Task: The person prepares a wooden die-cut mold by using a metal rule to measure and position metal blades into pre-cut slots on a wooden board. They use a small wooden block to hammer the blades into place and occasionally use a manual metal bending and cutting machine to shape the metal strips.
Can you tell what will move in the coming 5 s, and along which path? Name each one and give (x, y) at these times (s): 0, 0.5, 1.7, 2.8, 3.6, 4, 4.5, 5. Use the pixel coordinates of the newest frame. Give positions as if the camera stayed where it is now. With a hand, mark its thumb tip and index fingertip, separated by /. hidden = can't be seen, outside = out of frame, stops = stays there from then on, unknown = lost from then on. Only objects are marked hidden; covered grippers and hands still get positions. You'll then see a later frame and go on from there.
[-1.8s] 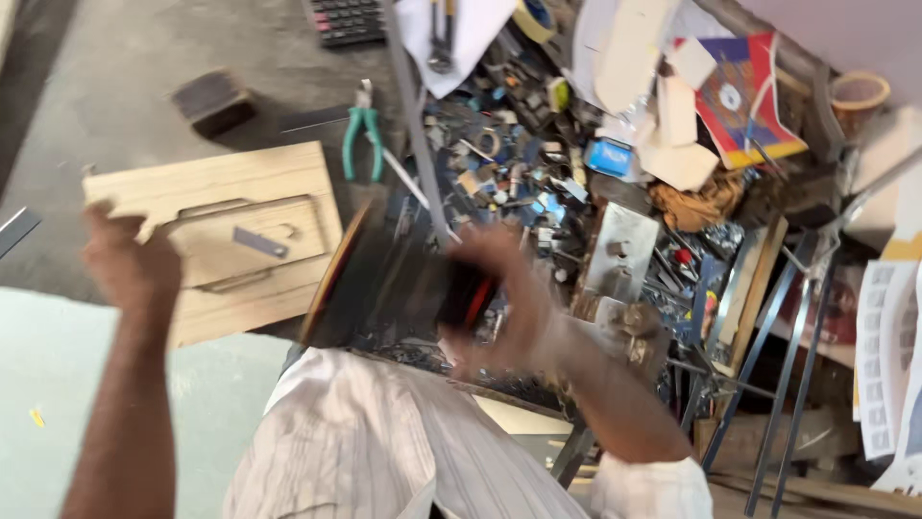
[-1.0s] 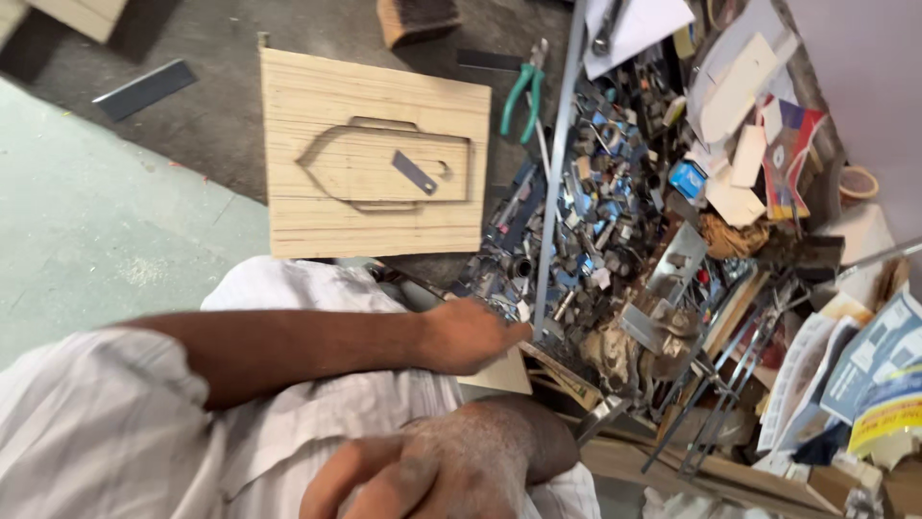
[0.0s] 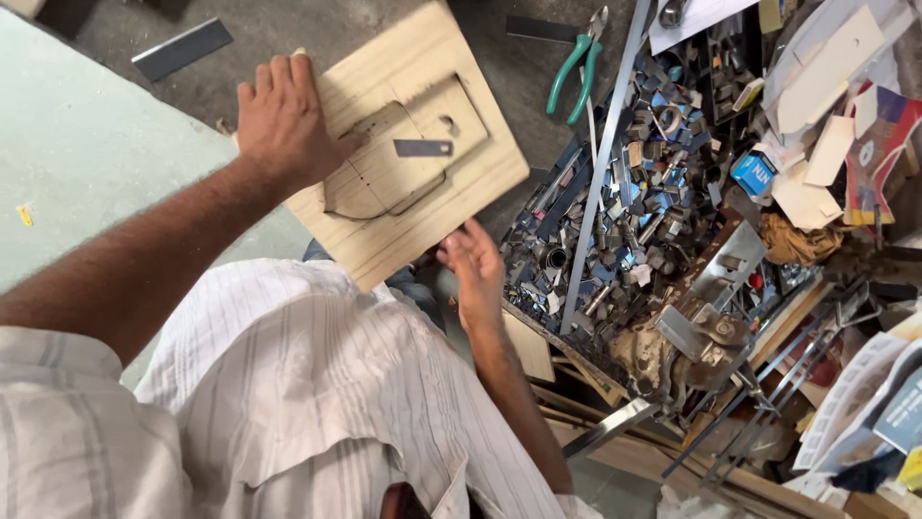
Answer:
wooden die board: (396, 151) (369, 91) (391, 113) stops
long steel rule strip: (604, 161) (572, 139) (619, 183) (548, 244) (537, 249) (510, 250) (493, 260) (495, 261)
long steel cutter lever: (608, 428) (608, 428) (608, 428) (608, 428) (608, 428) (608, 428) (564, 468) (554, 467)
left hand: (360, 143)/(300, 63) (329, 112)/(231, 50) (609, 317)/(643, 298) (588, 352)/(614, 343) (595, 321)/(581, 291) (588, 309)/(554, 297) (578, 318)/(552, 302) (576, 325)/(548, 309)
right hand: (451, 241)/(457, 219) (536, 262)/(550, 257) (599, 318)/(603, 315) (622, 412)/(637, 399) (641, 379)/(653, 365) (570, 444)/(570, 436) (537, 509)/(518, 518) (534, 513)/outside

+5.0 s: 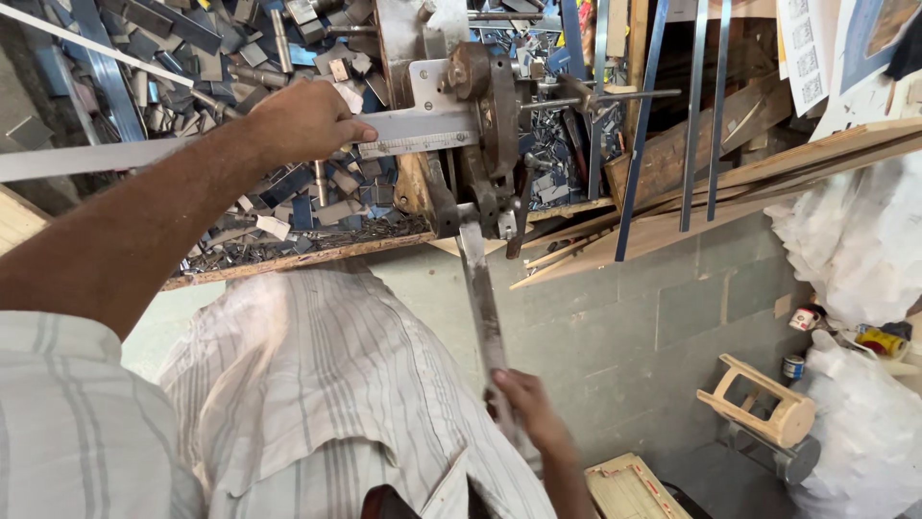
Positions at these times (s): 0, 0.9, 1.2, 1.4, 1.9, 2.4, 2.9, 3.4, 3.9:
long steel rule strip: (158, 153) (201, 147) outside outside outside outside outside outside outside
long steel cutter lever: (484, 317) (417, 252) (386, 223) stops
left hand: (378, 139)/(343, 144) (160, 179)/(169, 216) outside/(4, 267) outside outside outside outside outside outside
right hand: (504, 371)/(492, 396) (318, 59)/(302, 29) outside/(32, 47) outside outside outside outside outside outside

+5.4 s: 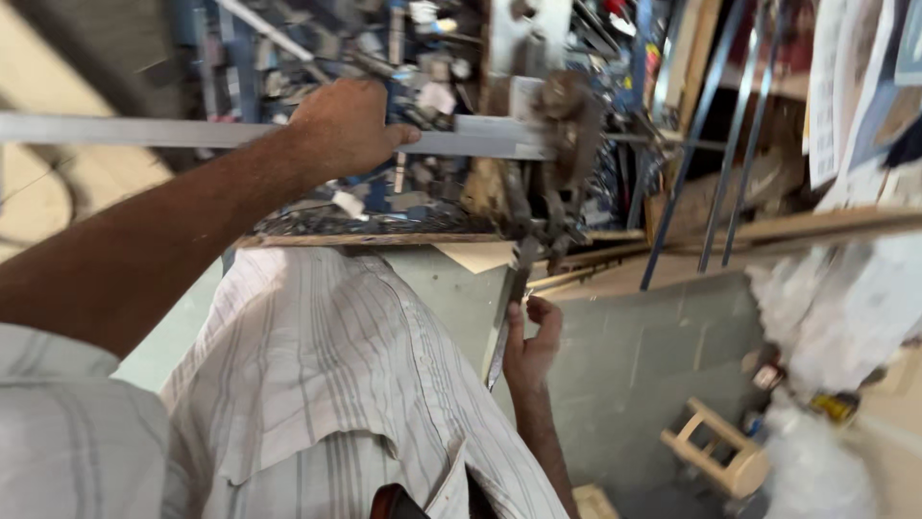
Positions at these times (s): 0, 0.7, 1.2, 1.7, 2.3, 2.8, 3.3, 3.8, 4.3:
long steel rule strip: (230, 136) (276, 151) (314, 160) (295, 160) (280, 159) (279, 159) (304, 151) (340, 58) (320, 55)
long steel cutter lever: (509, 320) (617, 359) (644, 347) (660, 334) (669, 328) (557, 327) (536, 287) (536, 287) hidden
left hand: (415, 140)/(364, 129) (463, 153)/(413, 138) (508, 166)/(452, 125) (529, 162)/(459, 113) (522, 155)/(450, 117) (522, 156)/(450, 109) (518, 141)/(457, 94) (450, 134)/(421, 74) (220, 183)/(196, 94)
right hand: (511, 308)/(521, 302) (608, 393)/(581, 417) (628, 393)/(593, 420) (627, 390)/(587, 412) (619, 388)/(574, 401) (522, 363)/(512, 373) (594, 228)/(594, 226) (693, 186)/(701, 183) (309, 141)/(299, 128)

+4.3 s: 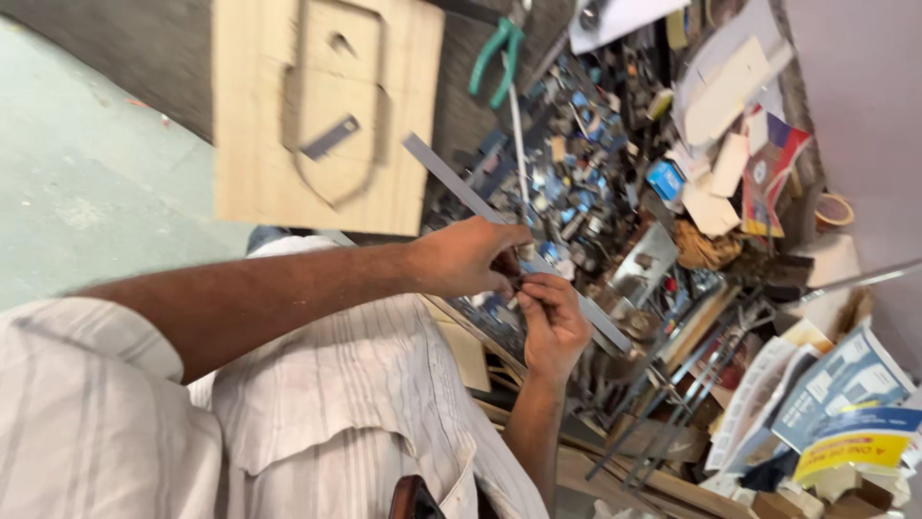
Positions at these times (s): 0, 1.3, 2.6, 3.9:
small blade with a hole: (330, 137) (322, 148) (370, 129) (349, 119)
short steel rule piece: (516, 283) (335, 63) (331, 68) (331, 75)
left hand: (509, 294)/(524, 252) (295, 40)/(311, 17) (288, 61)/(309, 32) (287, 72)/(307, 35)
right hand: (524, 292)/(530, 286) (310, 141)/(306, 116) (347, 113)/(353, 100) (334, 107)/(326, 101)

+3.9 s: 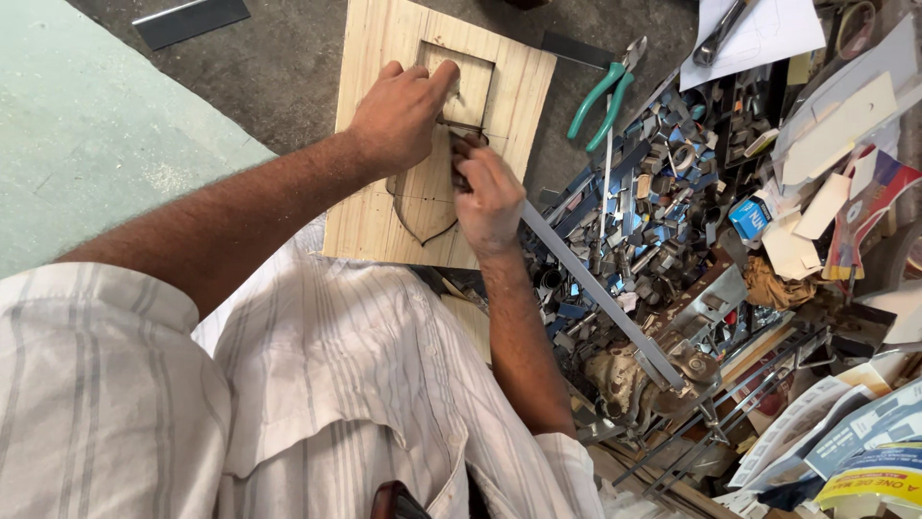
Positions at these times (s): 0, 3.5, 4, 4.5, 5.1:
short steel rule piece: (461, 125) hidden hidden hidden (638, 318)
dark metal press handle: hidden (739, 380) (766, 384) (798, 390) (886, 397)
right hand: (466, 163)/(464, 163) (718, 412)/(721, 419) unknown

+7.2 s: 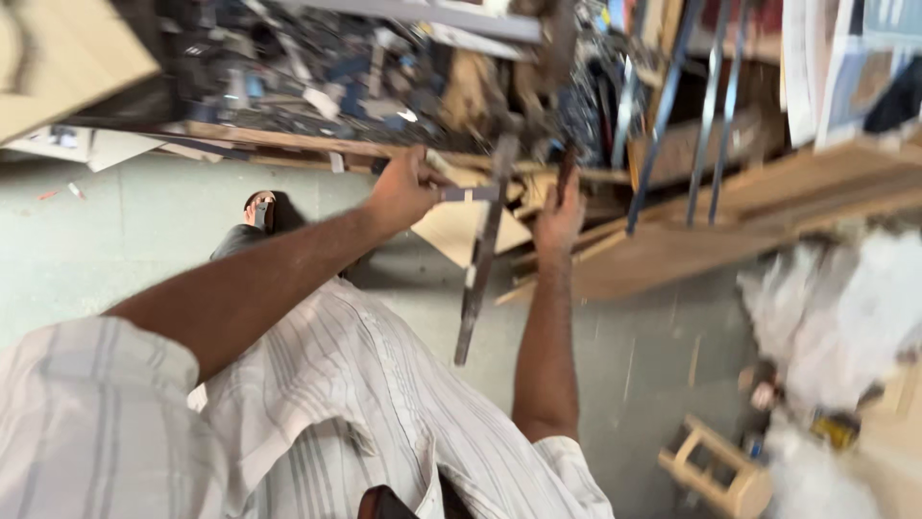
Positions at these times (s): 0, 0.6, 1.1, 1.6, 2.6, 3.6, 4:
short steel rule piece: (468, 193) (229, 126) outside outside outside outside hidden
left hand: (447, 193)/(441, 168) (151, 140)/(116, 110) outside outside outside outside outside
right hand: (552, 192)/(571, 175) (280, 118)/(285, 102) unknown

